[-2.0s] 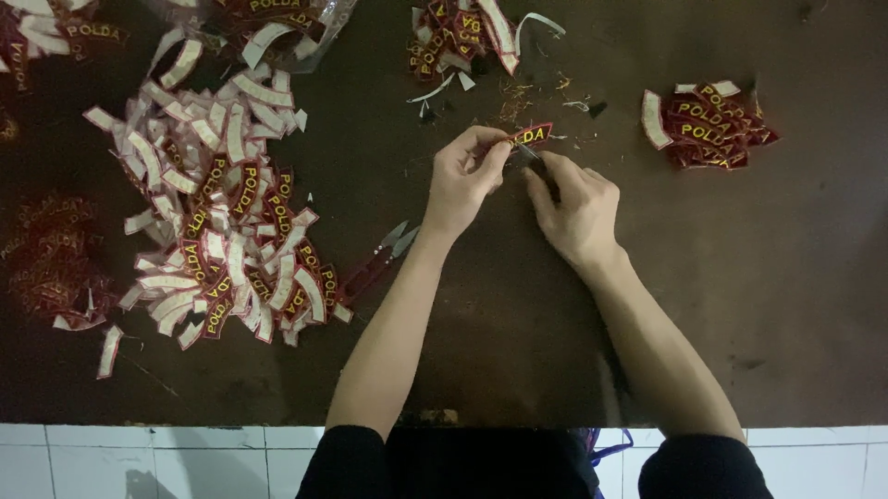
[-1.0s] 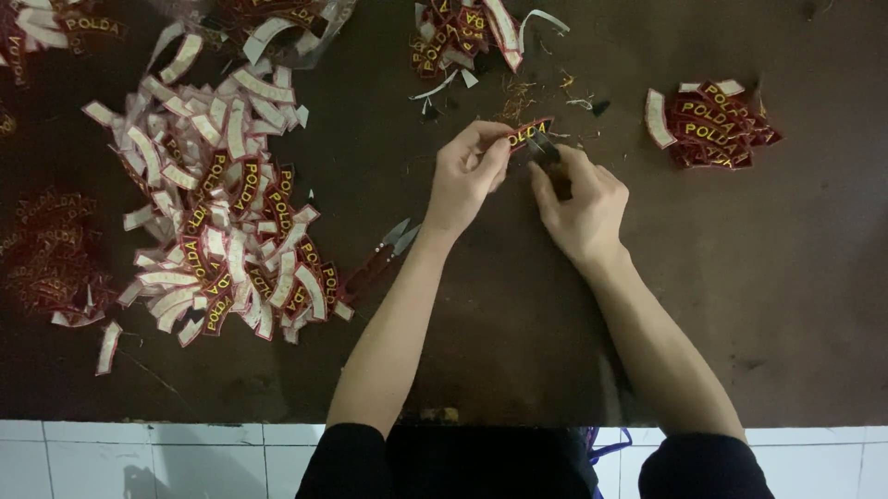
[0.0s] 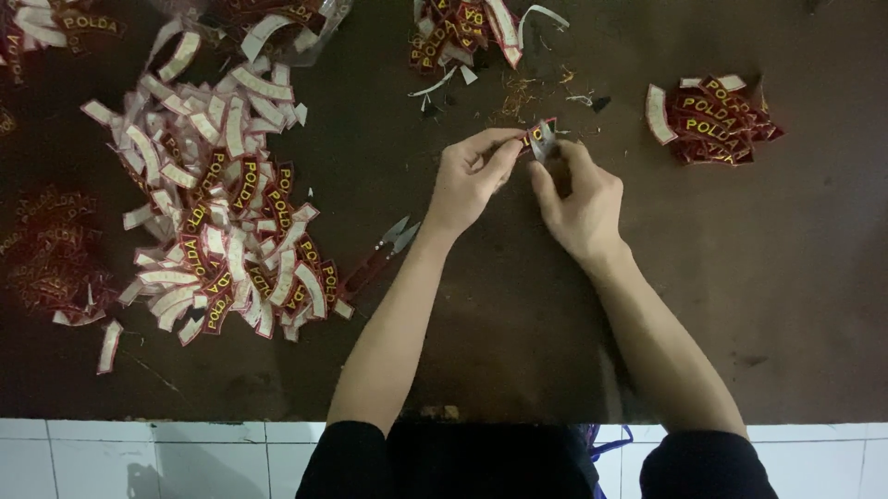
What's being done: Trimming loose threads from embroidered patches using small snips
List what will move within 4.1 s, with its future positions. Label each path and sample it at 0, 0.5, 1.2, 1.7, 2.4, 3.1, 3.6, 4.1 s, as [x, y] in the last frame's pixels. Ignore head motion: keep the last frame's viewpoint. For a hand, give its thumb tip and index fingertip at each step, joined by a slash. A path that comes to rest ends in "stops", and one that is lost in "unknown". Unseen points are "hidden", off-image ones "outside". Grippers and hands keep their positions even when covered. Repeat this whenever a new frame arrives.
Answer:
dark-handled thread snips: [549, 152] [549, 155] [585, 164] [576, 165] [571, 169] [561, 158] [551, 159] [585, 165]
maroon POLDA patch: [531, 137] [528, 136] [530, 142] [527, 158] [522, 158] [506, 136] [507, 142] [527, 156]
left hand: [517, 146]/[533, 144] [516, 143]/[530, 136] [522, 146]/[531, 135] [532, 163]/[542, 155] [533, 157]/[540, 146] [508, 139]/[512, 131] [518, 145]/[521, 135] [537, 161]/[538, 164]
right hand: [535, 167]/[551, 148] [533, 168]/[549, 154] [555, 164]/[567, 145] [555, 158]/[556, 153] [546, 162]/[551, 153] [544, 163]/[560, 152] [540, 160]/[548, 160] [555, 159]/[556, 169]

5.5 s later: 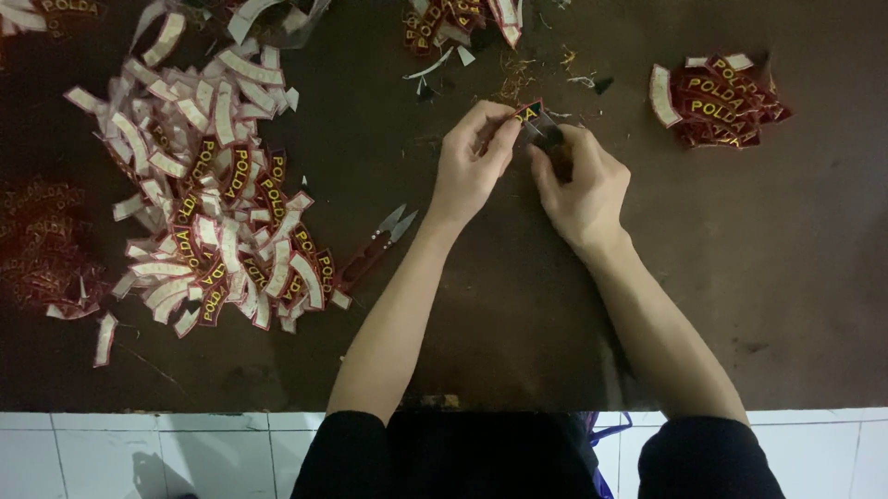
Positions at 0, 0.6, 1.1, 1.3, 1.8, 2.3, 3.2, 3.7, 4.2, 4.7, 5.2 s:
dark-handled thread snips: [548, 140] [541, 140] [554, 143] [592, 140] [589, 153] [574, 148] [558, 146] [613, 131] [630, 125] [651, 120] [675, 123]
maroon POLDA patch: [515, 121] [514, 118] [520, 121] [533, 134] [523, 127] [528, 143] [516, 128] [551, 137] [554, 127] [580, 112] [616, 108]
left hand: [515, 124]/[526, 126] [509, 120]/[524, 122] [513, 123]/[527, 128] [529, 136]/[541, 141] [520, 135]/[538, 130] [542, 146]/[548, 139] [518, 128]/[531, 126] [532, 140]/[535, 149] [489, 114]/[501, 121] [552, 229]/[549, 254] [568, 130]/[596, 125]
right hand: [537, 149]/[555, 134] [531, 151]/[548, 132] [544, 146]/[550, 139] [541, 148]/[566, 124] [558, 139]/[564, 132] [560, 141]/[560, 140] [535, 147]/[553, 142] [582, 122]/[574, 143] [593, 113]/[580, 123] [622, 108]/[611, 121] [651, 109]/[664, 71]

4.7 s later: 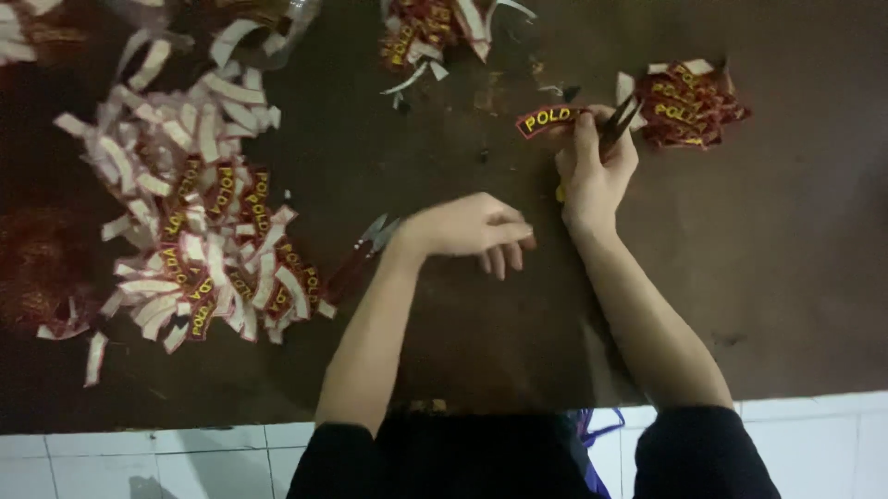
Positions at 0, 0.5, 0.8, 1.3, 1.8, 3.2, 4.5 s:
dark-handled thread snips: [617, 123] [641, 125] [610, 127] [589, 132] [545, 159] [582, 151] [583, 134]
maroon POLDA patch: [551, 118] [582, 113] [542, 120] [523, 126] [519, 133] [522, 125] [509, 114]
clump of yellow thread scraps: [488, 91] [488, 80] [487, 73] stops
left hand: [530, 231]/[529, 255] [542, 135]/[570, 130] [484, 103]/[505, 97] [490, 127]/[508, 141] [506, 144]/[512, 140] [492, 128]/[502, 129] [477, 123]/[479, 125]
right hand: [589, 112]/[580, 125] [618, 113]/[628, 77] [580, 118]/[576, 122] [554, 128]/[551, 130] [527, 145]/[531, 135] [557, 131]/[561, 123] [563, 131]/[560, 103]

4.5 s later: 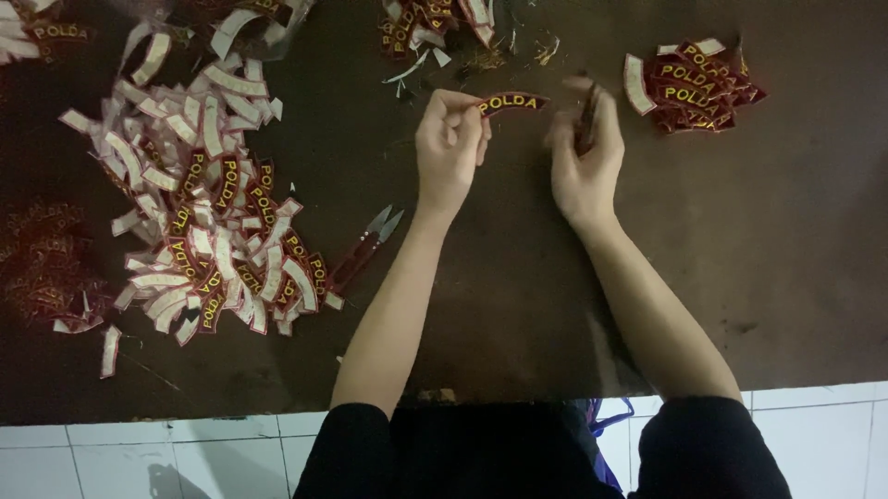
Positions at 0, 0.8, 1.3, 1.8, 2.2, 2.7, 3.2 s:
dark-handled thread snips: [587, 119] [565, 126] [555, 129] [564, 126] [622, 123] [586, 139] [545, 157]
maroon POLDA patch: [511, 101] [717, 88] stops
maroon POLDA patch: hidden hidden hidden [280, 206] [507, 109] [530, 130] [532, 120]
left hand: [478, 111]/[480, 113] [500, 121]/[510, 119] [305, 222]/[285, 212] [296, 187]/[295, 182] [496, 135]/[498, 124] [518, 144]/[527, 129] [508, 124]/[526, 129]
right hand: [567, 117]/[563, 88] [666, 102]/[654, 84] [548, 136]/[560, 132] [556, 137]/[564, 122] [595, 113]/[585, 104] [552, 130]/[552, 126] [525, 146]/[534, 123]

